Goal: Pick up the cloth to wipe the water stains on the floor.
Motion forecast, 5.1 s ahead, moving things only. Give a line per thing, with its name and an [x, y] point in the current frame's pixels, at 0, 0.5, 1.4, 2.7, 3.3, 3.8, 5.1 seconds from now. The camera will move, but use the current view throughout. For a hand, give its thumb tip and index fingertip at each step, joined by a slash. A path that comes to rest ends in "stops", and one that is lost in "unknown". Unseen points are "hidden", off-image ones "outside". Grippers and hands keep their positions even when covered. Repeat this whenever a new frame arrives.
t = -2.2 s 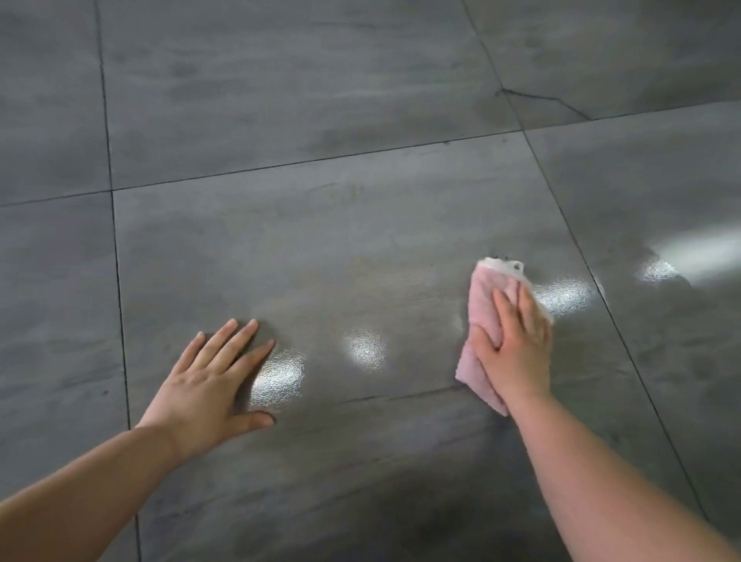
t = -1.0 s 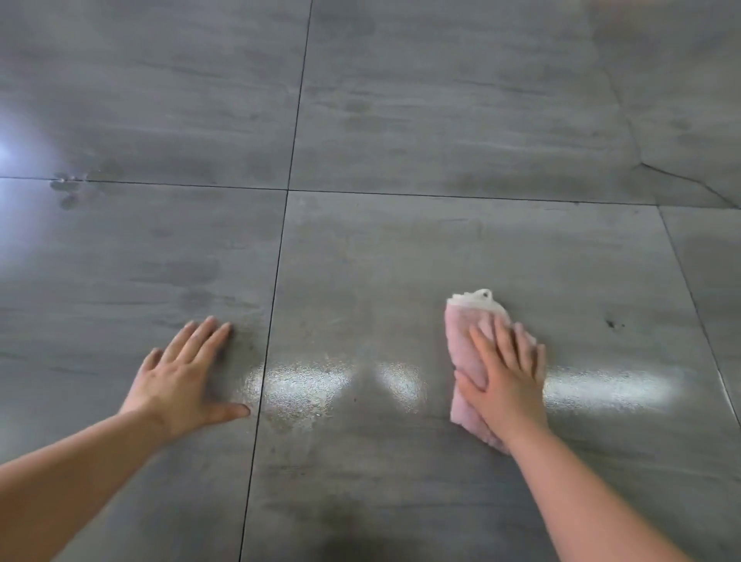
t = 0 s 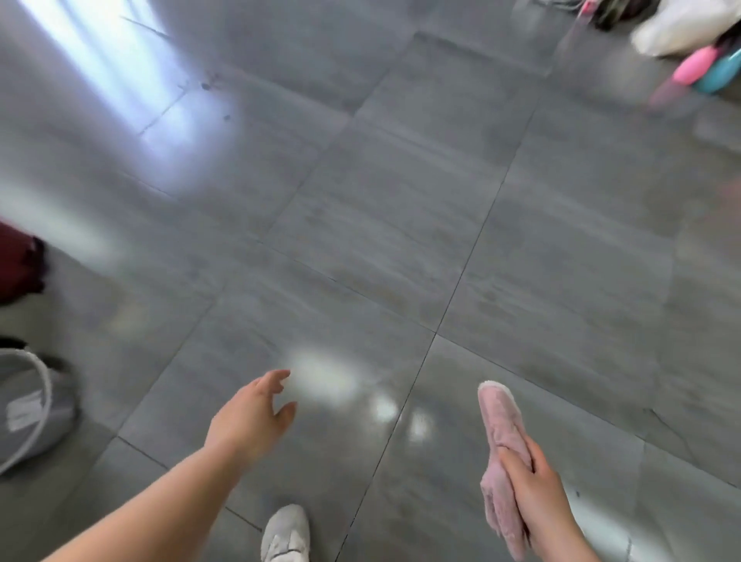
pink cloth with white trim: [504, 461] [434, 310] [357, 295] [337, 277] [313, 288] [385, 277] [379, 274]
left hand: [295, 393]/[289, 359] [208, 295]/[211, 278] [299, 291]/[299, 256] [293, 291]/[290, 253] [287, 295]/[280, 257] [292, 294]/[283, 257] [295, 293]/[287, 255]
right hand: [496, 439]/[492, 413] [432, 295]/[432, 261] [354, 299]/[359, 279] [329, 290]/[329, 273] [313, 304]/[311, 289] [371, 283]/[381, 275] [361, 281]/[373, 271]

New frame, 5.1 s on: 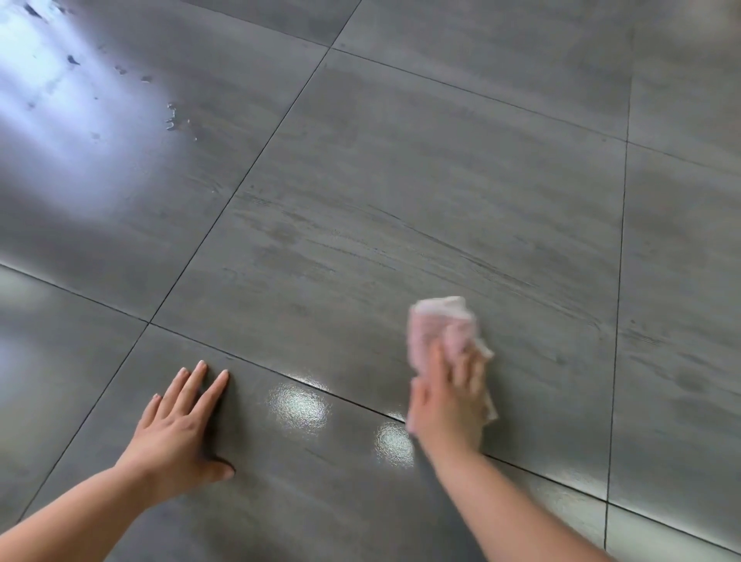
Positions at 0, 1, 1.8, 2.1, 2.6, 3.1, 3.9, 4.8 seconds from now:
pink cloth with white trim: [447, 362] outside hidden hidden hidden outside outside outside
left hand: [248, 453]/[217, 350] [165, 277]/[220, 246] unknown
right hand: [411, 387]/[428, 351] outside unknown

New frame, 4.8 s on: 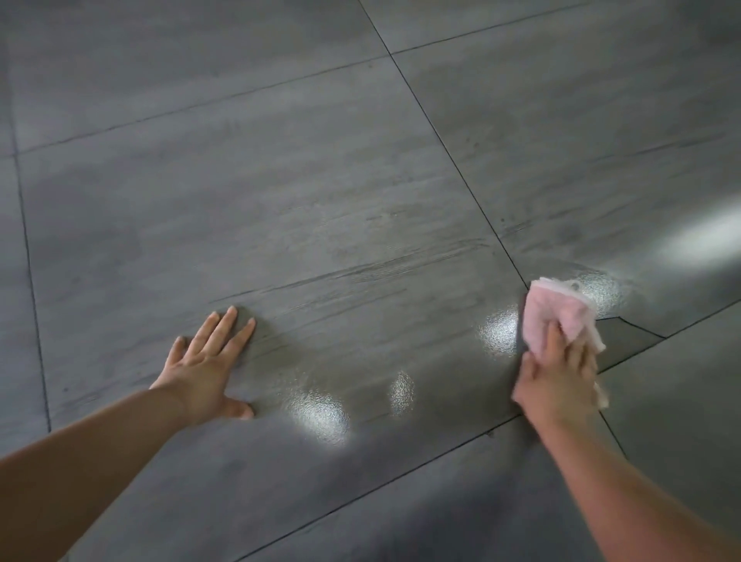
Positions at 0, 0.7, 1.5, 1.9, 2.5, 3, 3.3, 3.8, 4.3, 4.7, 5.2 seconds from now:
pink cloth with white trim: [560, 336] [419, 334] [336, 401] hidden hidden hidden hidden outside outside outside outside
left hand: [262, 409]/[246, 307] [260, 403]/[241, 304] [215, 328]/[231, 295] unknown
right hand: [530, 353]/[551, 326] [402, 376]/[402, 330] [357, 423]/[317, 376] unknown

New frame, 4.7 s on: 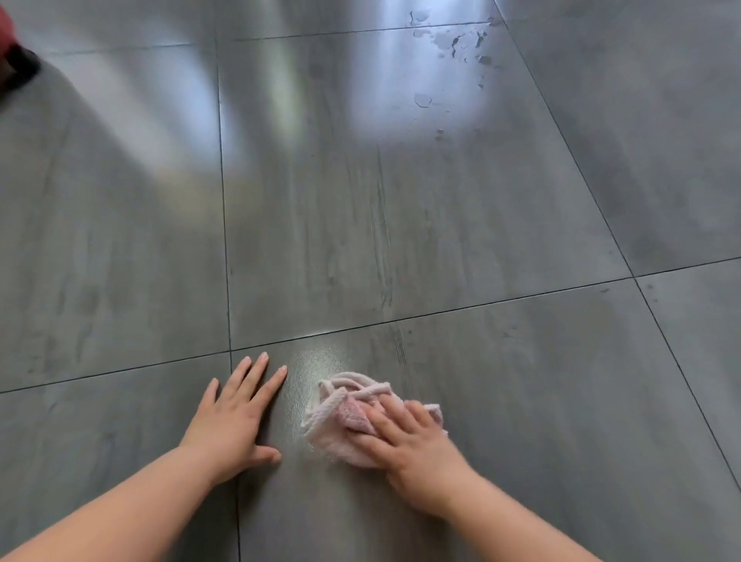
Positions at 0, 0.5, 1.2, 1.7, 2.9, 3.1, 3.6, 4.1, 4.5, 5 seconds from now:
pink cloth with white trim: [365, 422] [386, 390] [708, 169] hidden [499, 165] [483, 149] [512, 125] [527, 112] [469, 85] [380, 30]
left hand: [290, 443]/[279, 349] [334, 383]/[306, 331] unknown
right hand: [383, 460]/[356, 423] [375, 440]/[368, 401] unknown

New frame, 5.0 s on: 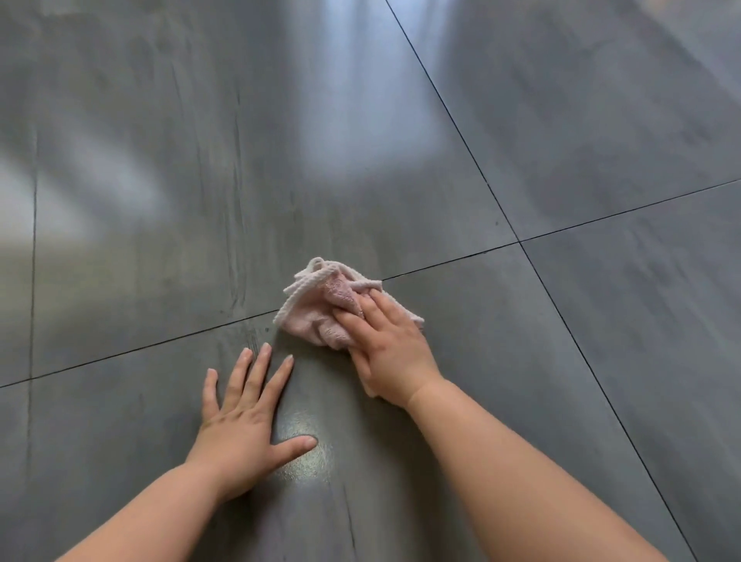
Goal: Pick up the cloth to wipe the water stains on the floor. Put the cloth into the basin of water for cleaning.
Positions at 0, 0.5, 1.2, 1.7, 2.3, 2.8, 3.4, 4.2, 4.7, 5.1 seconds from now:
pink cloth with white trim: [339, 308] [337, 269] [374, 384] [581, 530] [527, 439] [629, 484] outside hidden hidden hidden
left hand: [319, 440]/[292, 382] [314, 418]/[288, 378] [339, 445]/[278, 337] [307, 513]/[292, 384] [246, 548]/[242, 401] [325, 491]/[323, 429] unknown
right hand: [349, 346]/[339, 328] [340, 299]/[337, 266] [384, 436]/[374, 387] outside/[568, 501] [481, 479]/[495, 430] [619, 549]/[603, 501] outside unknown

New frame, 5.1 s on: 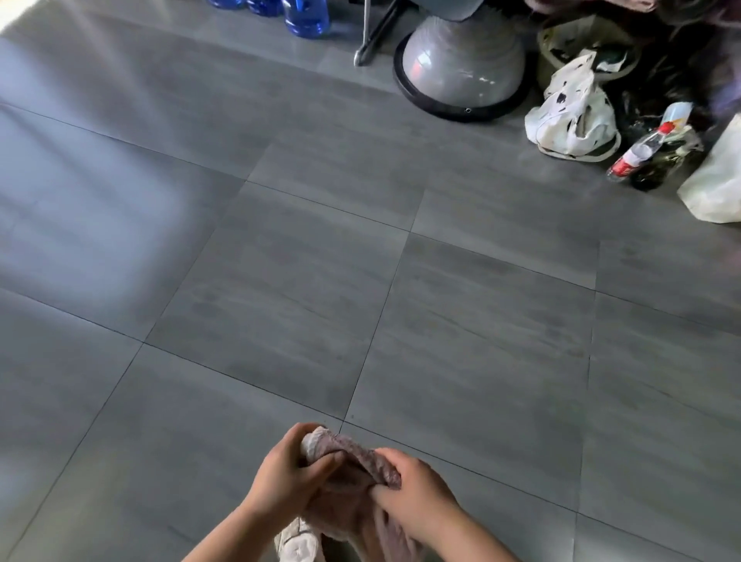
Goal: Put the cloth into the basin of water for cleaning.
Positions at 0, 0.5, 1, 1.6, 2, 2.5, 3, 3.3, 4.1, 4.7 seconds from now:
pink cloth with white trim: [353, 487] [390, 381] [362, 354] [357, 341] [308, 397] [310, 381] [345, 352] [349, 324] [333, 257] [297, 297]
left hand: [353, 453]/[333, 436] [330, 377]/[315, 347] [324, 370]/[301, 343] [288, 410]/[248, 381] [279, 410]/[245, 381] [272, 404]/[245, 376] [260, 376]/[250, 364] [192, 359]/[198, 357] [202, 290]/[199, 285] [243, 334]/[214, 313]
right hand: [368, 482]/[352, 454] [388, 395]/[403, 367] [372, 371]/[374, 346] [366, 358]/[372, 339] [330, 403]/[319, 381] [325, 410]/[313, 380] [354, 357]/[344, 349] [350, 327]/[346, 325] [334, 256]/[340, 253] [302, 311]/[302, 302]

